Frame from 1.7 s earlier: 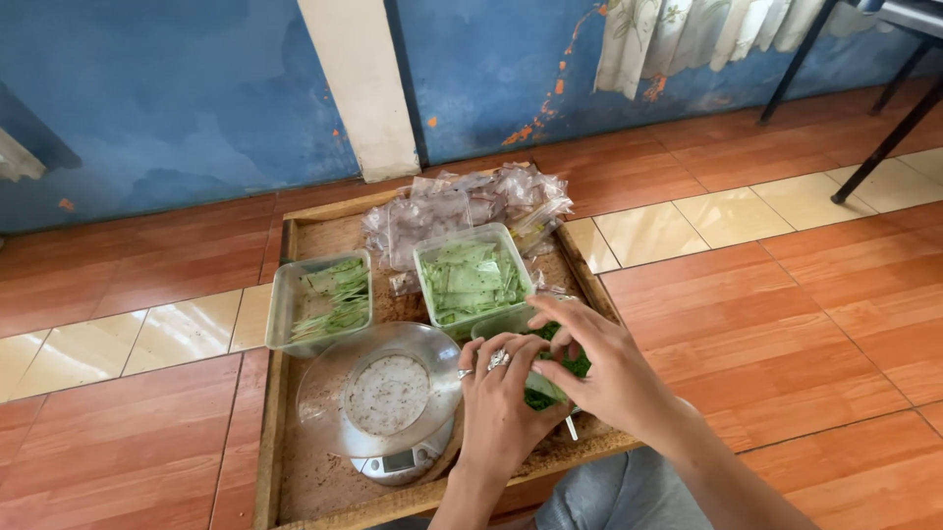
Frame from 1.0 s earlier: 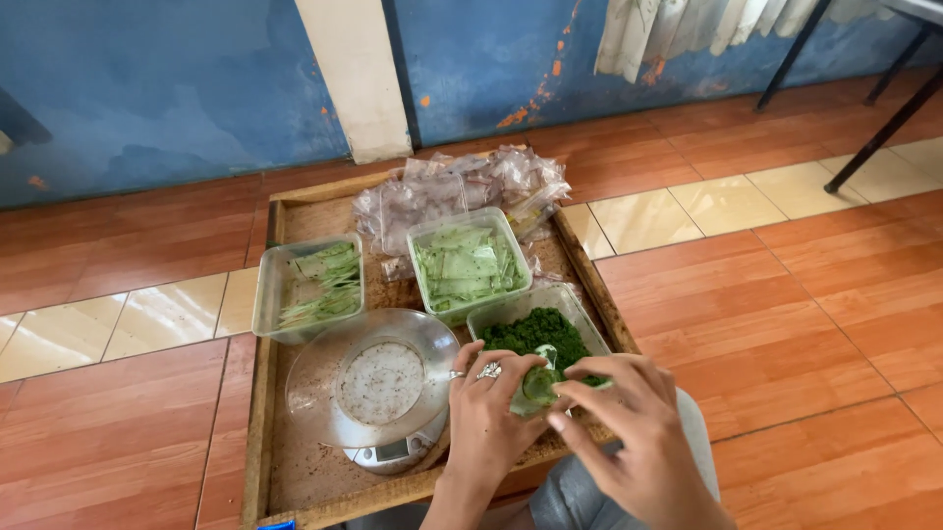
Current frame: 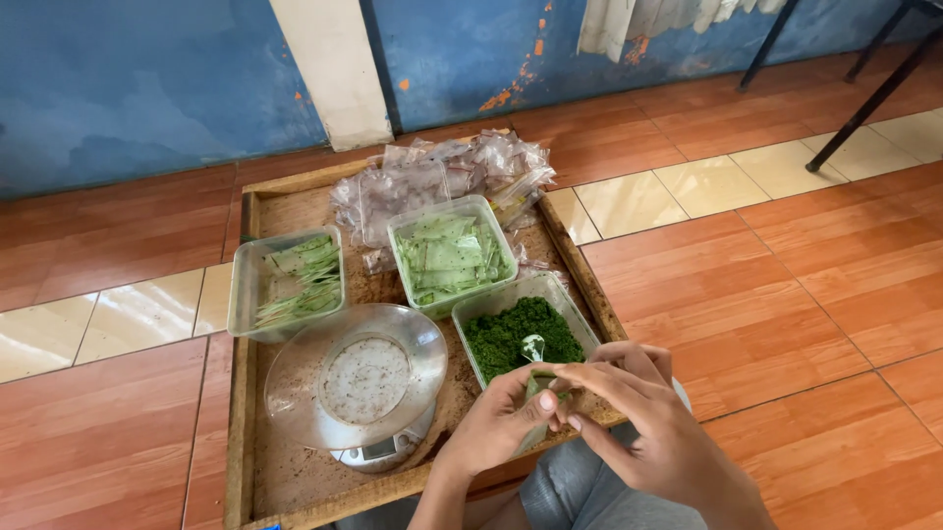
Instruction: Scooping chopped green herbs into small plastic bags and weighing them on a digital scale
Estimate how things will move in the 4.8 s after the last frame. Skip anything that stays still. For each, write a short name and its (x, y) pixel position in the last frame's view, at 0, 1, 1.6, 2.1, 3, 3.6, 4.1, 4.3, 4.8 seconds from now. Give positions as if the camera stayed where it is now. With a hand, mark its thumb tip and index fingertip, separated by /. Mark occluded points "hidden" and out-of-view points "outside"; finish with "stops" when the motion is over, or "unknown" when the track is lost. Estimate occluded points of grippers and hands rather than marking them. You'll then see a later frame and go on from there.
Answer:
small clear plastic bag: (536, 408) (505, 337) (509, 332) (502, 335) (498, 328) (503, 333) (509, 336) (512, 339) (521, 340)
white plastic spoon: (538, 361) (538, 361) (564, 321) (572, 297) (567, 308) (567, 328) (576, 315) (589, 297) (566, 281)
left hand: (557, 397)/(582, 386) (542, 343)/(522, 317) (544, 325)/(527, 313) (516, 309)/(527, 316) (524, 312)/(516, 303) (532, 321)/(524, 328) (544, 326)/(528, 338) (540, 328)/(530, 340) (538, 338)/(522, 349)
right hand: (570, 418)/(556, 370) (565, 431)/(558, 389) (568, 332)/(569, 327) (586, 299)/(589, 311) (580, 302)/(580, 311) (575, 319)/(578, 332) (595, 302)/(595, 307) (624, 290)/(622, 293) (608, 272)/(605, 282)

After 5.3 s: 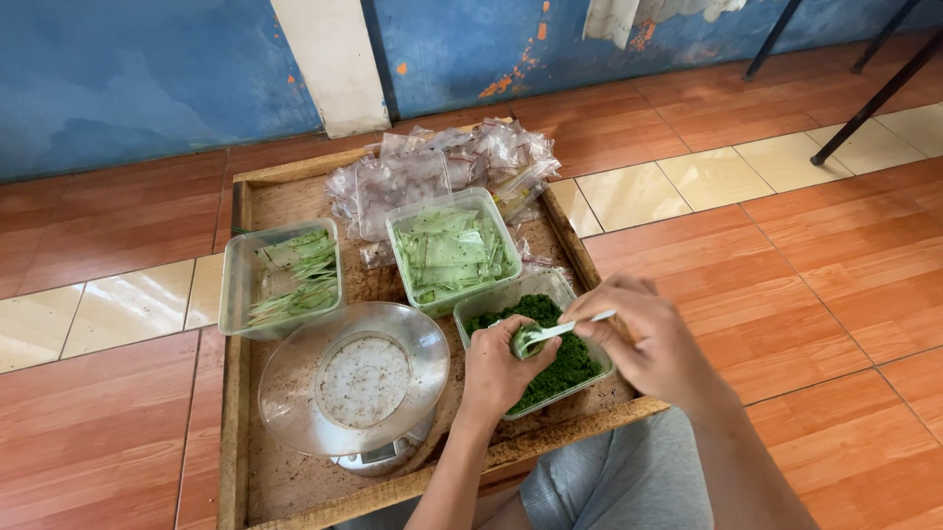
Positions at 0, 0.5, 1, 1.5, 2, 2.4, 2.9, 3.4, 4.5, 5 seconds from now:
white plastic spoon: (563, 327) (550, 338) (557, 336) (549, 342) (573, 337) (608, 321) (574, 347) (573, 347) (604, 331) (592, 314)
left hand: (557, 340)/(542, 340) (557, 348)/(543, 342) (560, 345)/(547, 344) (576, 361)/(554, 327) (564, 347)/(550, 350) (560, 334)/(547, 346) (552, 331)/(542, 343) (548, 322)/(544, 339) (554, 337)/(540, 343) (559, 344)/(544, 340)
right hand: (580, 317)/(571, 324) (555, 339)/(549, 344) (568, 331)/(561, 337) (557, 341)/(552, 351) (591, 336)/(576, 344) (630, 312)/(627, 316) (587, 325)/(586, 332) (585, 328)/(585, 333) (635, 308)/(633, 312) (629, 290)/(622, 289)

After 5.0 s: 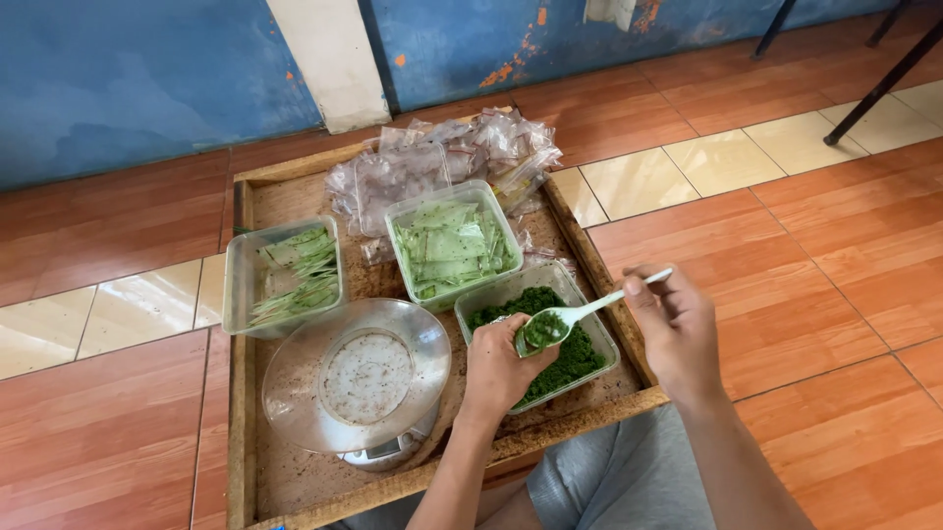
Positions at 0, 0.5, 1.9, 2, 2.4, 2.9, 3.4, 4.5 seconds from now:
small clear plastic bag: (530, 342) (527, 346) (509, 331) (509, 338) (506, 334) (508, 333) (510, 335) (535, 345)
white plastic spoon: (592, 306) (532, 349) (621, 358) (608, 365) (588, 348) (577, 342) (576, 351) (577, 325)
left hand: (560, 337)/(545, 333) (555, 348)/(547, 337) (549, 325)/(535, 341) (538, 315)/(531, 337) (544, 320)/(537, 336) (546, 322)/(534, 328) (546, 324)/(537, 330) (565, 346)/(551, 336)
right hand: (630, 281)/(623, 280) (554, 356)/(540, 369) (644, 357)/(645, 354) (628, 366)/(628, 362) (609, 344)/(605, 346) (597, 326)/(595, 333) (595, 333)/(592, 338) (599, 318)/(589, 322)

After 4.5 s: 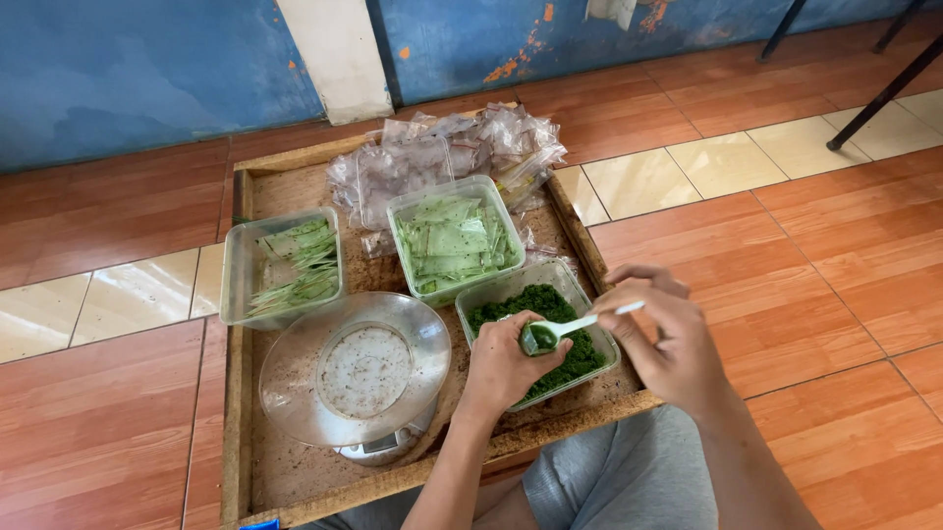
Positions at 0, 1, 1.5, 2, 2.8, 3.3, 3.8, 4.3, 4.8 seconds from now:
small clear plastic bag: (536, 342) (528, 346) (524, 336) (521, 324) (498, 309) (496, 314) (514, 311) (532, 327) (537, 327)
white plastic spoon: (581, 322) (550, 350) (636, 299) (594, 321) (562, 303) (575, 336) (570, 340) (618, 290) (588, 290)
left hand: (567, 343)/(552, 333) (569, 347)/(557, 342) (563, 333)/(550, 341) (562, 327)/(550, 328) (546, 295)/(530, 303) (547, 299)/(528, 310) (559, 293)/(543, 304) (573, 317)/(558, 324) (574, 330)/(558, 333)
right hand: (603, 316)/(593, 319) (554, 352)/(546, 362) (672, 307)/(664, 305) (617, 310)/(612, 314) (586, 287)/(586, 291) (592, 315)/(596, 324) (582, 314)/(584, 325) (653, 267)/(650, 270) (613, 272)/(610, 273)

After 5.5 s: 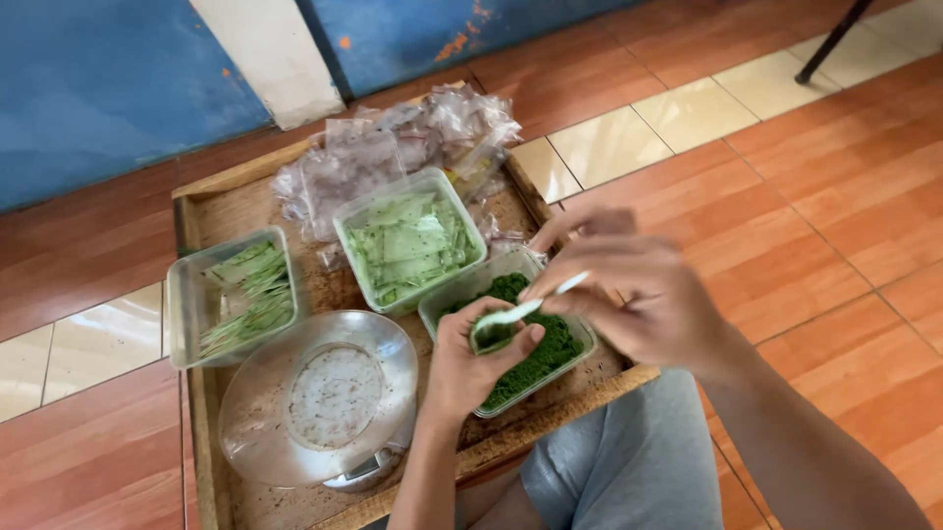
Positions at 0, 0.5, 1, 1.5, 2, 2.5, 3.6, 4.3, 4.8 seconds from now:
small clear plastic bag: (492, 336) (482, 317) (530, 255) (520, 248) (518, 243) (515, 210) (534, 210) (545, 243) (509, 251)
white plastic spoon: (530, 305) (526, 347) (534, 375) stops
left hand: (545, 335)/(528, 331) (450, 278)/(467, 289) (519, 295)/(511, 223) (557, 305)/(545, 271) (532, 304)/(512, 263) (508, 280)/(474, 217) (516, 279)/(501, 239) (527, 297)/(487, 337) (514, 312)/(520, 292)
right hand: (548, 303)/(539, 311) (549, 370)/(536, 341) (568, 297)/(566, 278) (566, 287)/(567, 263) (537, 268)/(527, 244) (527, 234)/(517, 198) (544, 225)/(535, 186) (552, 257)/(541, 227) (515, 261)/(510, 224)

